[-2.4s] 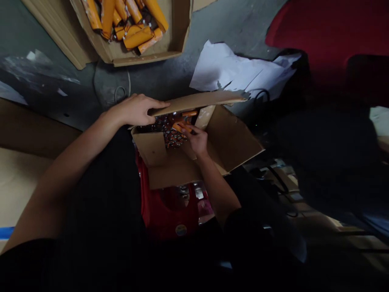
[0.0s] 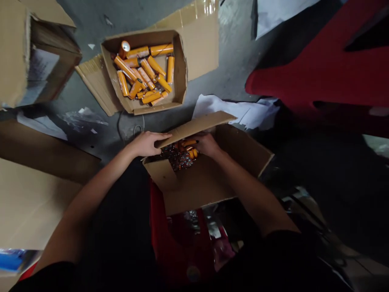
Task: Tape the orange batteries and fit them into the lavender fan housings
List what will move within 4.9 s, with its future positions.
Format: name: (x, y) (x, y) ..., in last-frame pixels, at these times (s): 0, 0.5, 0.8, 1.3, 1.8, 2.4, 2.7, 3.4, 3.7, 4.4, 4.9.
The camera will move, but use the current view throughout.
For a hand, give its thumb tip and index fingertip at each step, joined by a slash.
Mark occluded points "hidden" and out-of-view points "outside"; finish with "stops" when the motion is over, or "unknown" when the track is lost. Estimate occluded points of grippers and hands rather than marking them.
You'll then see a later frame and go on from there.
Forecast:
handful of orange batteries: (191, 147) (147, 64) (139, 57) (139, 57) (139, 57) (139, 57) (139, 57) hidden hidden hidden hidden
handful of orange batteries: hidden hidden hidden hidden hidden (201, 157) (156, 72) (159, 69) hidden hidden hidden
right hand: (192, 143)/(185, 142) (157, 105)/(159, 69) (198, 143)/(192, 137) (191, 150)/(187, 146) (189, 158)/(186, 151) (198, 158)/(191, 145) (177, 104)/(187, 71) (194, 144)/(194, 137) (175, 147)/(186, 133) (177, 146)/(180, 140) (180, 152)/(180, 144)

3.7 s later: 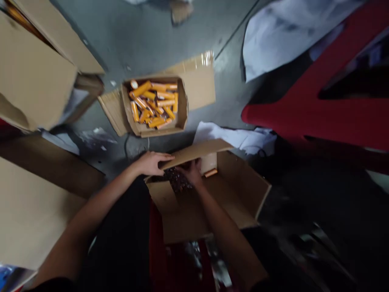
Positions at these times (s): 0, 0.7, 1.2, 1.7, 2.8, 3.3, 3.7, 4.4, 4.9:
large open cardboard carton: (205, 191) (205, 186) (207, 186) stops
right hand: (177, 165)/(189, 153) (180, 165)/(182, 159) (182, 171)/(182, 163) (189, 170)/(191, 167) (184, 157)/(186, 152) (192, 164)/(189, 156) (171, 161)/(176, 153) (171, 159)/(176, 155) (192, 168)/(197, 161)

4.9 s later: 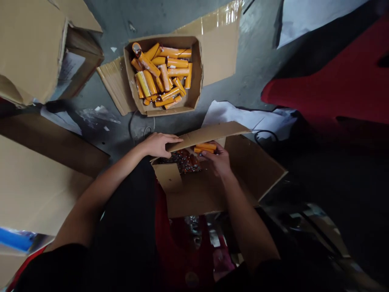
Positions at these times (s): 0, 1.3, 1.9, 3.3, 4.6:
right hand: (200, 153)/(206, 146) (172, 156)/(177, 147) (171, 153)/(176, 145) unknown

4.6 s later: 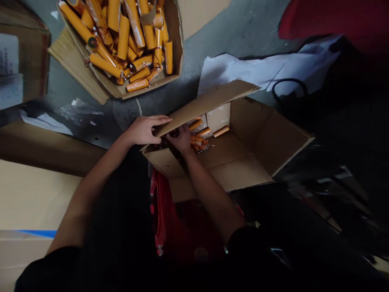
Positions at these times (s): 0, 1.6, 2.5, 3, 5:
small cardboard tray of orange batteries: (122, 44) hidden (125, 46) (126, 47) (129, 49)
large open cardboard carton: (224, 143) (207, 153) stops
right hand: (163, 133)/(169, 124) (143, 73)/(142, 62) outside outside/(157, 21) (163, 47)/(172, 46)

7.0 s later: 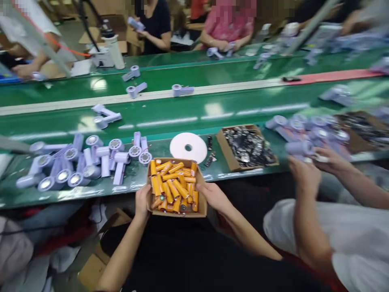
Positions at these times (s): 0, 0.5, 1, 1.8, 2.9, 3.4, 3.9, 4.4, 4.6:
small cardboard tray of orange batteries: (175, 188) (176, 188) (179, 182) (168, 160) (179, 157) stops
white foam tape roll: (188, 148) (188, 148) (189, 138) (207, 151) (155, 212) (164, 221) (176, 215) (164, 211) (156, 211)
left hand: (150, 186)/(147, 194) (162, 198)/(158, 194) (163, 197)/(166, 191) (168, 185)/(157, 173) (151, 220)/(149, 210) (175, 207)/(176, 208) (191, 201)/(185, 210) (176, 204)/(176, 207) (163, 205)/(167, 202)
right hand: (191, 183)/(193, 194) (194, 159)/(201, 169) (184, 130)/(185, 124) (224, 156)/(224, 150) (172, 212)/(168, 206) (182, 205)/(184, 210) (199, 202)/(201, 209) (186, 199)/(191, 202) (197, 194)/(200, 202)

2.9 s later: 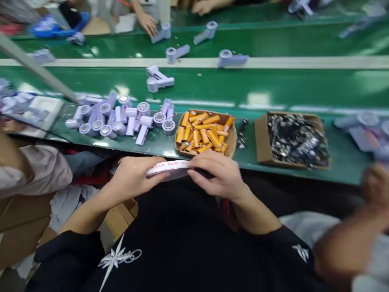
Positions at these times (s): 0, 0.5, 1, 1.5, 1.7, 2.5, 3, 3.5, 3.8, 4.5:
white foam tape roll: (170, 170) (174, 183) (188, 180) (177, 174) (170, 172) (164, 161) (174, 162) (176, 163) (171, 164) (185, 158)
single orange battery: hidden hidden hidden hidden hidden (214, 137) (218, 135) (205, 149) (210, 154) (234, 140)
left hand: (166, 172)/(166, 165) (189, 174)/(189, 176) (207, 172)/(199, 178) (191, 170)/(190, 174) (179, 167)/(183, 167) (169, 144)/(170, 145) (188, 147)/(186, 150) (195, 151)/(183, 152) (186, 151)/(187, 152) (206, 142)/(208, 146)
right hand: (188, 171)/(186, 165) (196, 174)/(197, 179) (217, 174)/(217, 180) (203, 168)/(207, 173) (216, 168)/(216, 177) (212, 141)/(212, 138) (209, 142)/(211, 133) (201, 157)/(205, 153) (205, 153)/(210, 148) (227, 141)/(241, 134)

